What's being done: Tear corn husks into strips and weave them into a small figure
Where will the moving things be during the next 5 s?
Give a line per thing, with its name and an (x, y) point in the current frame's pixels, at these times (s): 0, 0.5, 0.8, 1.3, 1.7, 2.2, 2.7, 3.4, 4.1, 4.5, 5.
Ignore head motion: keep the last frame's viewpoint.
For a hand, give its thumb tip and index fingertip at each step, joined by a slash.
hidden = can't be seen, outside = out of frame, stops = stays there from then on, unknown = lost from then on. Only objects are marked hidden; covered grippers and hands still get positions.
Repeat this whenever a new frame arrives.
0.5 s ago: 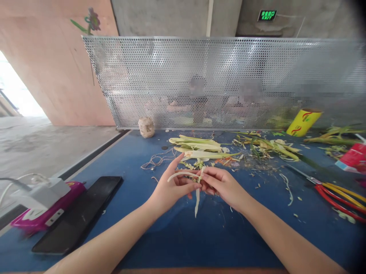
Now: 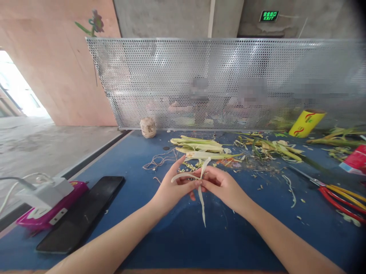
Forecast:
left hand: (204, 182)/(187, 156) (198, 177)/(187, 161) (198, 177)/(195, 168) (200, 179)/(187, 157) (198, 177)/(186, 158) (201, 181)/(186, 158) (198, 177)/(184, 157) (201, 185)/(189, 159) (203, 184)/(193, 162) (199, 178)/(190, 169) (199, 177)/(189, 163)
right hand: (199, 181)/(194, 176) (204, 191)/(194, 187) (198, 192)/(194, 184) (203, 181)/(200, 183) (202, 177)/(203, 179) (200, 176)/(203, 180) (203, 183)/(202, 163) (201, 181)/(204, 187) (201, 174)/(200, 178) (204, 177)/(208, 164) (205, 177)/(203, 174)

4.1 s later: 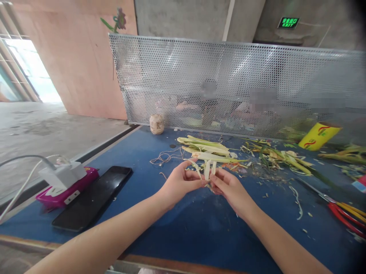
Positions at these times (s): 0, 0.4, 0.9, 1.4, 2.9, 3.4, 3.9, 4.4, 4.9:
small woven corn husk figure: (208, 178) (205, 175) (204, 175) (207, 179) (206, 183) (208, 185) (205, 188) stops
left hand: (211, 183)/(201, 161) (207, 177)/(197, 167) (206, 176)/(196, 161) (209, 180)/(197, 161) (210, 190)/(199, 160) (208, 185)/(197, 161) (210, 189)/(198, 164) (210, 185)/(200, 163) (209, 182)/(200, 163)
right hand: (209, 174)/(206, 177) (211, 177)/(216, 165) (212, 177)/(210, 174) (209, 181)/(207, 181) (210, 182)/(211, 184) (212, 177)/(210, 168) (210, 185)/(205, 187) (211, 185)/(210, 187) (211, 183)/(211, 187)

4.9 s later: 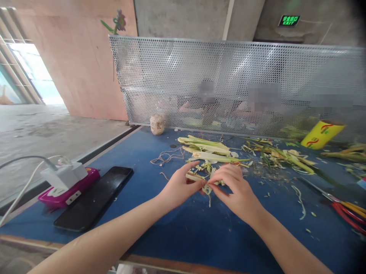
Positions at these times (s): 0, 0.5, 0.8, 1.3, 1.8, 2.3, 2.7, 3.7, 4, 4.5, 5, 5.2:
small woven corn husk figure: (206, 186) (206, 186) (205, 186) (205, 186) (204, 184) (205, 186) (205, 186) (204, 177) (203, 180) (203, 180) (207, 190) (211, 191)
left hand: (209, 182)/(201, 163) (208, 185)/(202, 165) (207, 185)/(202, 166) (207, 183)/(202, 165) (206, 181)/(202, 165) (209, 186)/(205, 168) (210, 185)/(205, 168) (206, 176)/(204, 172) (202, 175)/(202, 169) (204, 173)/(200, 164) (216, 189)/(205, 168) (216, 188)/(206, 169)
right hand: (211, 183)/(211, 187) (209, 185)/(211, 187) (208, 187)/(209, 187) (209, 186)/(208, 190) (212, 187)/(206, 183) (210, 192)/(204, 179) (210, 194)/(205, 177) (210, 197)/(196, 193) (209, 212)/(196, 207) (221, 178)/(215, 173) (211, 175)/(210, 177) (216, 168)/(213, 172)

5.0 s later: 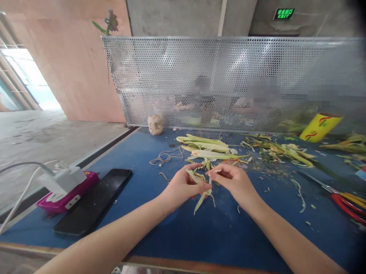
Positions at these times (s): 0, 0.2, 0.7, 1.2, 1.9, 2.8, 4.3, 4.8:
small woven corn husk figure: (207, 188) (210, 189) (203, 183) (205, 178) (210, 179) (211, 174) (204, 176) (201, 175)
left hand: (216, 187)/(204, 166) (216, 186)/(205, 167) (209, 180)/(196, 158) (207, 176)/(196, 155) (207, 182)/(190, 147) (205, 180)/(192, 147) (209, 176)/(191, 151) (206, 173)/(188, 151)
right hand: (210, 173)/(210, 175) (215, 166)/(212, 170) (207, 181)/(206, 183) (208, 181)/(203, 175) (205, 180)/(204, 185) (210, 173)/(211, 176) (211, 171)/(205, 171) (207, 173)/(204, 170)

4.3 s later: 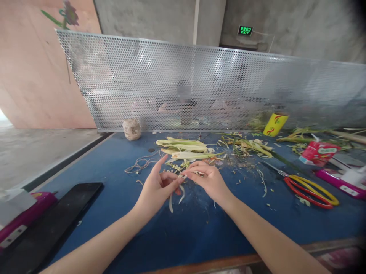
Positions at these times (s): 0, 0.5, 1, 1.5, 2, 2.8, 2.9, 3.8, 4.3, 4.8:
left hand: (185, 179)/(168, 155) (182, 177)/(166, 156) (181, 176)/(163, 154) (182, 177)/(161, 152) (179, 174)/(157, 149) (184, 189)/(166, 154) (184, 190)/(166, 155) (182, 179)/(170, 160) (184, 179)/(174, 162) (189, 189)/(180, 168)
right hand: (187, 174)/(182, 175) (184, 177)/(182, 173) (184, 182)/(188, 186) (180, 180)/(179, 180) (177, 185)/(181, 187) (184, 173)/(184, 180) (186, 172)/(183, 179) (186, 185)/(184, 177) (185, 177)/(182, 180) (185, 178)/(188, 189)

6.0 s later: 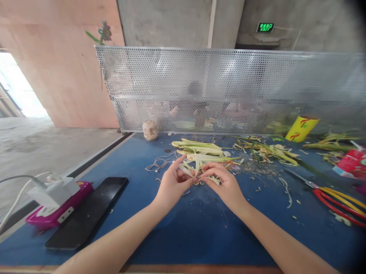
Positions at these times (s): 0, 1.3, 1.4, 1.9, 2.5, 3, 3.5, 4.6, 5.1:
small woven corn husk figure: (197, 175) (198, 180) (197, 178) (198, 182) (200, 183) (197, 180) (198, 187) (200, 189) (203, 191)
left hand: (199, 179)/(186, 156) (202, 181)/(190, 163) (202, 181)/(190, 162) (202, 184)/(190, 160) (203, 191)/(191, 160) (200, 183)/(181, 158) (201, 187)/(189, 164) (205, 193)/(188, 164) (206, 190)/(184, 162)
right hand: (203, 178)/(201, 180) (201, 186)/(201, 182) (202, 185)/(201, 181) (204, 186)/(200, 188) (203, 183)/(203, 176) (206, 179)/(206, 181) (206, 196)/(201, 198) (204, 188)/(204, 189) (203, 183)/(199, 176)

